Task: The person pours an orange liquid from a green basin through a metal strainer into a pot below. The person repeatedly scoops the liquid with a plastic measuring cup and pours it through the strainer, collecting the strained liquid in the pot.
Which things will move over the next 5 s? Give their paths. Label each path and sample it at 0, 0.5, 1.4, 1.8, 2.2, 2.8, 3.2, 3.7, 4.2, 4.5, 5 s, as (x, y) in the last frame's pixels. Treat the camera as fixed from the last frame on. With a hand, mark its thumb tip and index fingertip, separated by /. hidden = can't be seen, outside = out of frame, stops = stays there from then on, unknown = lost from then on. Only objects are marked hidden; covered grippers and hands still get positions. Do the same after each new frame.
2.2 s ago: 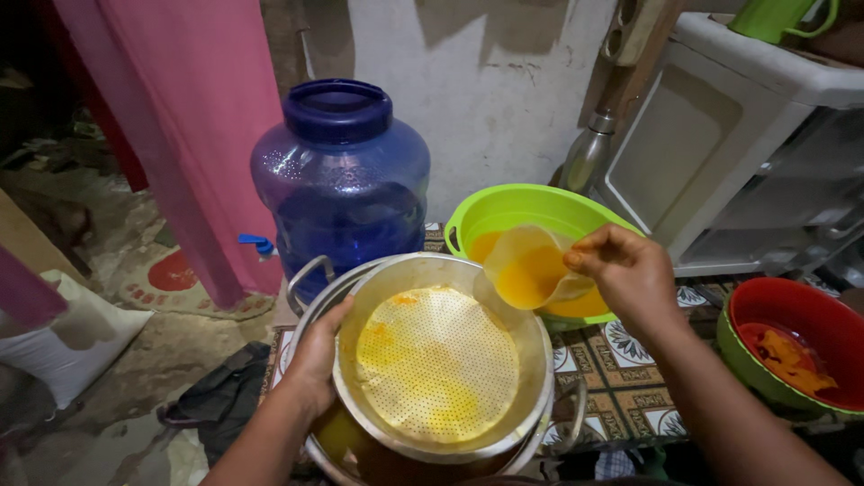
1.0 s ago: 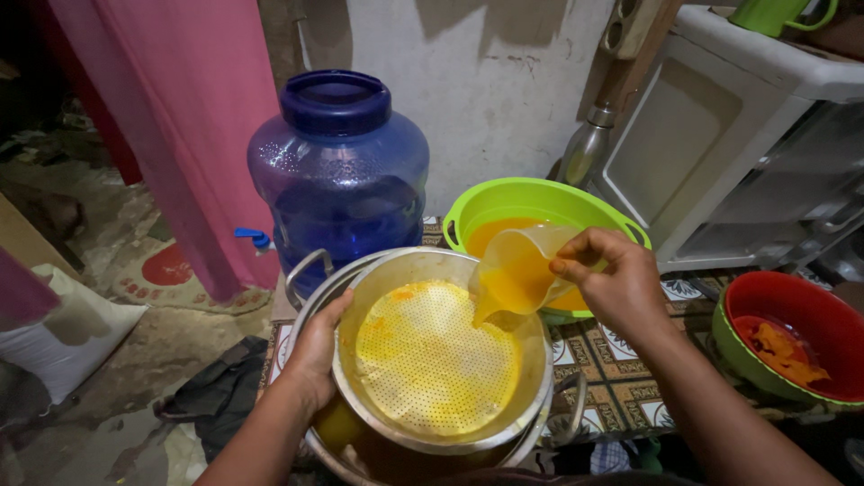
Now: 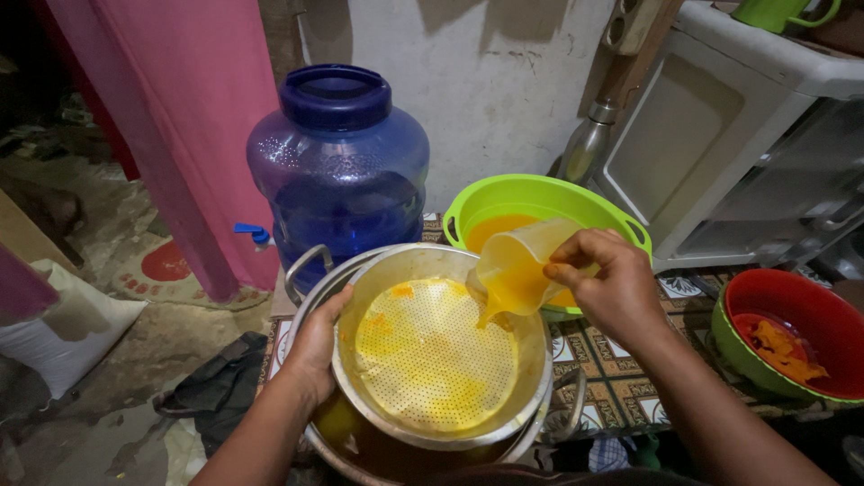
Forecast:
translucent plastic measuring cup: (521, 267) (522, 267) (520, 257) (553, 242) (567, 267) (543, 271) (539, 261) (537, 253) (532, 264) (529, 266) (524, 270)
right hand: (555, 272)/(557, 271) (549, 277)/(554, 274) (531, 291)/(536, 287) (581, 238)/(588, 233) (580, 277)/(574, 274) (562, 272)/(566, 271) (580, 245)/(581, 241) (585, 242)/(590, 237) (573, 256)/(576, 250) (568, 259)/(572, 253) (566, 265)/(569, 258)

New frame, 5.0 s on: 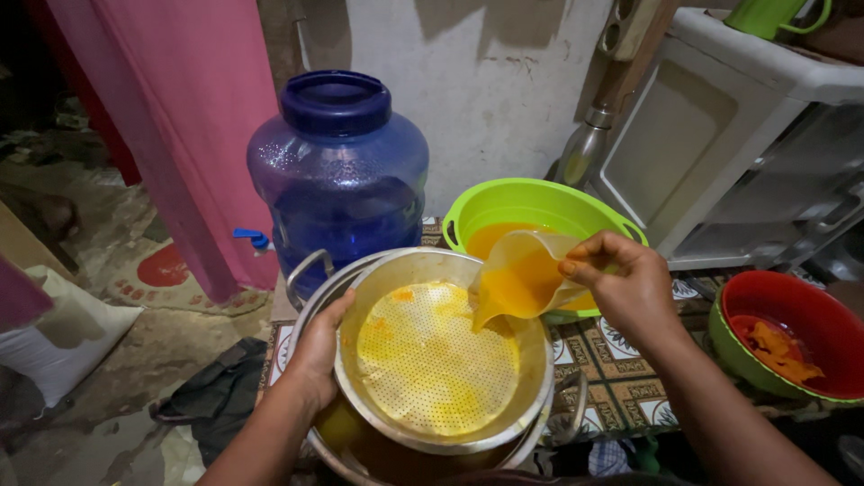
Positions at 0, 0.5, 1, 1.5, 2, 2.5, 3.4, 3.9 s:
translucent plastic measuring cup: (527, 274) (526, 277) (526, 277) (524, 278) (524, 276) (524, 277) (521, 276) (543, 247)
right hand: (568, 269)/(571, 262) (565, 274)/(568, 267) (563, 275)/(567, 272) (559, 277)/(563, 274) (554, 279)/(558, 275) (550, 283)/(557, 284) (534, 307)/(539, 306) (582, 243)/(586, 239)

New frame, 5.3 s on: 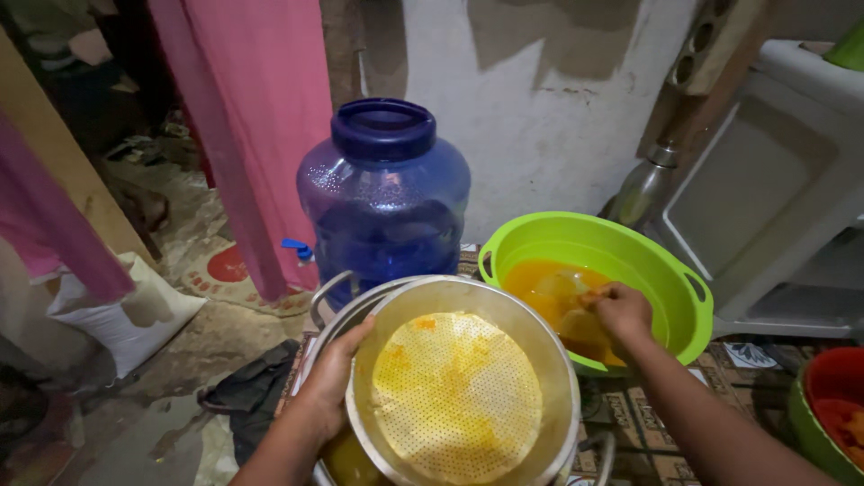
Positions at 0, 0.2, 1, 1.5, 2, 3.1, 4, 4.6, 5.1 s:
translucent plastic measuring cup: (570, 304) (564, 297) (564, 292) (563, 299) (557, 304) (553, 309) (545, 309) stops
right hand: (586, 300)/(594, 300) (598, 289)/(601, 287) (616, 286)/(622, 280) (607, 298)/(614, 294) (598, 302)/(604, 297) (592, 309)/(599, 304) (585, 311)/(598, 307) stops

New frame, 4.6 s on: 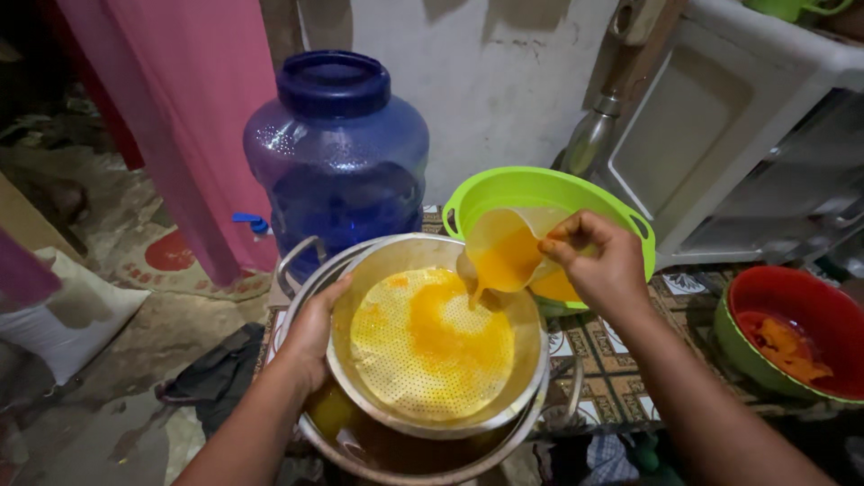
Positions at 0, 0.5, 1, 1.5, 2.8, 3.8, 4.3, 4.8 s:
translucent plastic measuring cup: (512, 248) (513, 248) (519, 249) (520, 249) (521, 247) (539, 224) (564, 263) (547, 270)
right hand: (545, 246)/(555, 240) (545, 247)/(557, 241) (550, 246)/(561, 241) (549, 251)/(558, 243) (543, 271)/(550, 261) (573, 223)/(574, 225) (570, 265)/(571, 260) (549, 272)/(550, 268)

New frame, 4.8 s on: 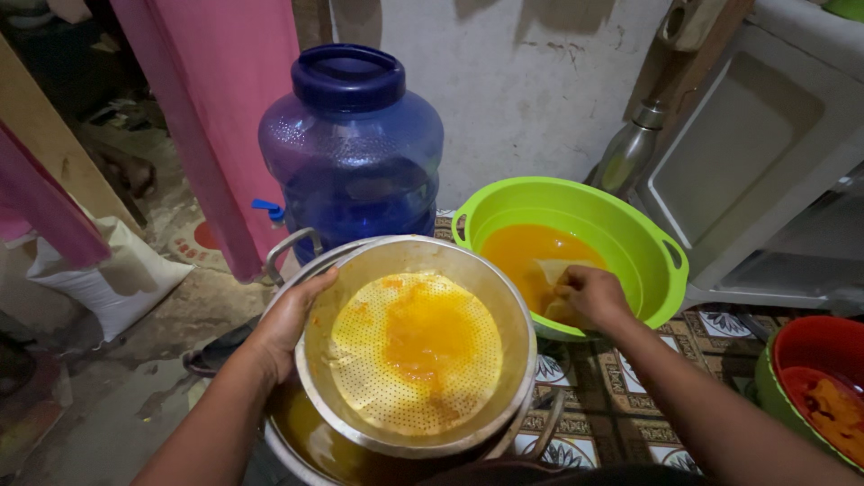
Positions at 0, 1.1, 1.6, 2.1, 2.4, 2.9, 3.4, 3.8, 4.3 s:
translucent plastic measuring cup: (558, 288) (541, 248) (527, 254) (521, 257) (517, 259) stops
right hand: (559, 290)/(561, 285) (591, 239)/(590, 240) (568, 252)/(567, 247) (559, 257)/(559, 253) (556, 262)/(558, 256) (556, 265)/(558, 259) stops

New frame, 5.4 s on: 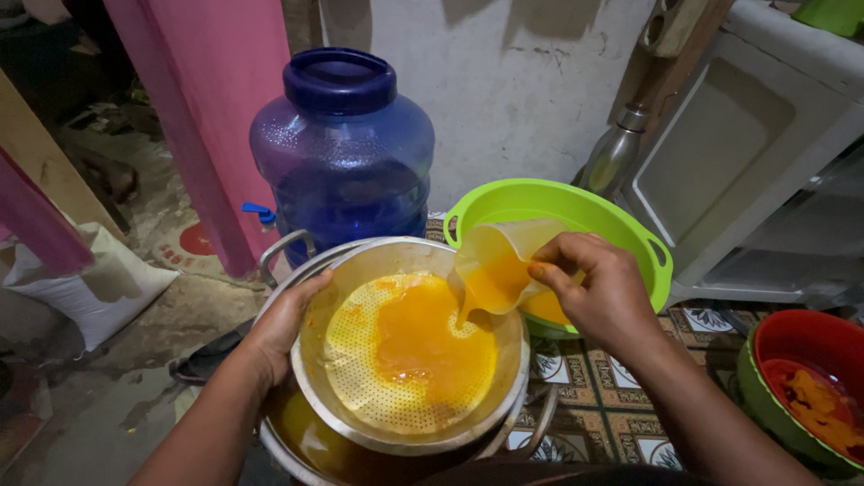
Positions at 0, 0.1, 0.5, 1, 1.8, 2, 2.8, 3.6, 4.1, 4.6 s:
translucent plastic measuring cup: (502, 265) (502, 264) (502, 263) (502, 264) (501, 263) (501, 263) (519, 242) (566, 279) (535, 281) (533, 271)
right hand: (535, 270)/(540, 263) (536, 272)/(540, 266) (534, 276)/(536, 273) (529, 279)/(533, 274) (523, 292)/(523, 282) (521, 292)/(521, 284) (567, 245)/(565, 246) (570, 282)/(573, 276) (540, 282)/(546, 280) (568, 257)/(570, 259)

